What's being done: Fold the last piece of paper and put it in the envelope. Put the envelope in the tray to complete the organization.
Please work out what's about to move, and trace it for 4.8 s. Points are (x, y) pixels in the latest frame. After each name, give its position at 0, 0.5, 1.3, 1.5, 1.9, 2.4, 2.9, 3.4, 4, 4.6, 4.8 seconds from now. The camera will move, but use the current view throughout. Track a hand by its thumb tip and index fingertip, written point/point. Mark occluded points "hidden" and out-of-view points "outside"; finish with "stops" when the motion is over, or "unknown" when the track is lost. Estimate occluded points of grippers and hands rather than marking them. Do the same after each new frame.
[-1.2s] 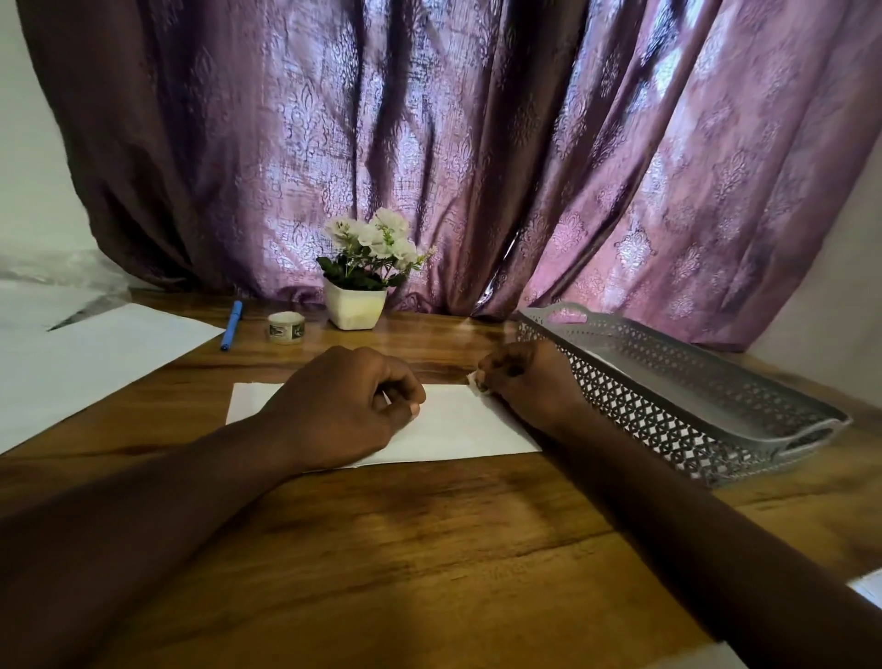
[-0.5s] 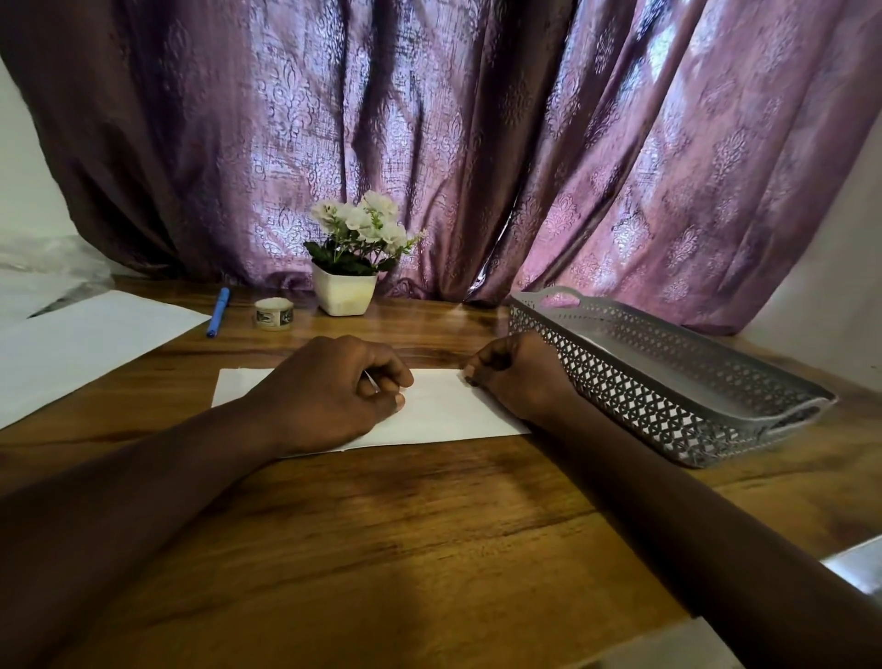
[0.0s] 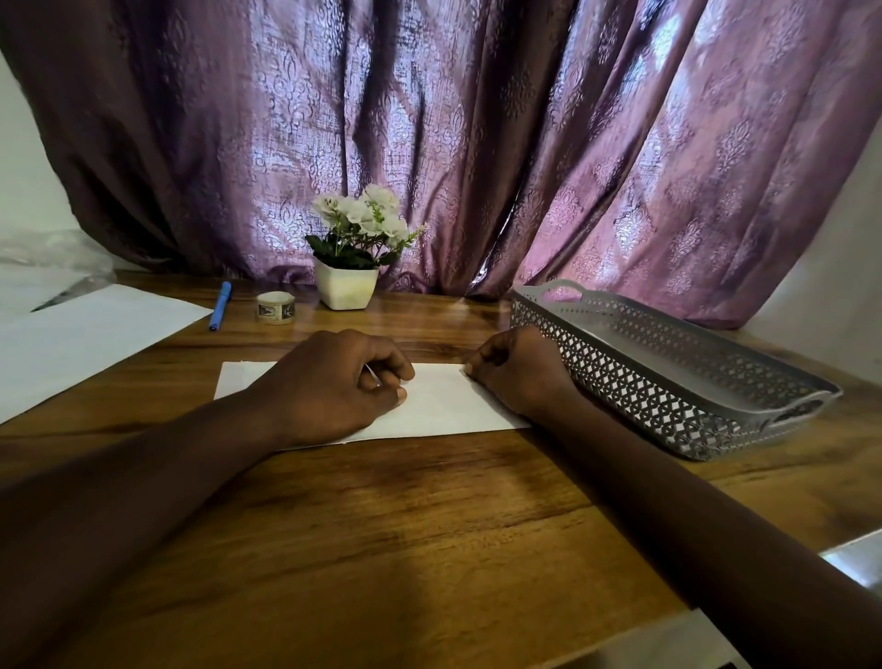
white envelope: (376, 401) (376, 401) (376, 401) (376, 401) (376, 401) (376, 401) (384, 369) (654, 284) (619, 345) stops
small stamp sticker: (467, 370) (460, 365) (466, 368) (466, 368) (466, 368) (480, 349) (495, 328) hidden hidden hidden hidden
left hand: (405, 393)/(414, 376) (404, 395)/(413, 372) (404, 392)/(412, 369) (404, 393)/(412, 371) (402, 389)/(408, 369) (414, 389)/(405, 359) (425, 386)/(396, 311) (473, 434)/(478, 337) (457, 420)/(443, 374) (256, 317)/(230, 278) (247, 323)/(219, 294)
right hand: (469, 367)/(471, 371) (458, 363)/(477, 364) (483, 370)/(458, 365) (473, 371)/(453, 366) (479, 379)/(473, 373) (461, 363)/(477, 367) (476, 352)/(485, 329) (706, 311)/(775, 260) (634, 314)/(657, 274) (253, 320)/(265, 273) (262, 321)/(261, 288)

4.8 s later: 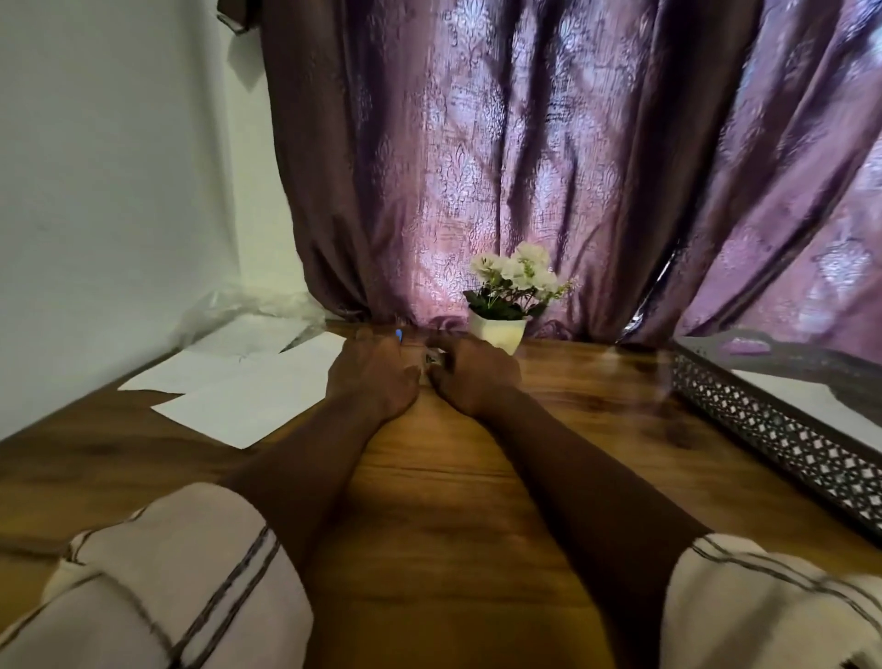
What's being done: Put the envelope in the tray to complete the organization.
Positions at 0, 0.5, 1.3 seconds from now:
small roll of stamp stickers: (434, 360) (527, 361) (842, 525)
left hand: (416, 367)/(395, 342) (403, 368)/(383, 351) (848, 578)/(776, 539)
right hand: (427, 366)/(427, 338) (507, 366)/(516, 355) (847, 529)/(847, 534)

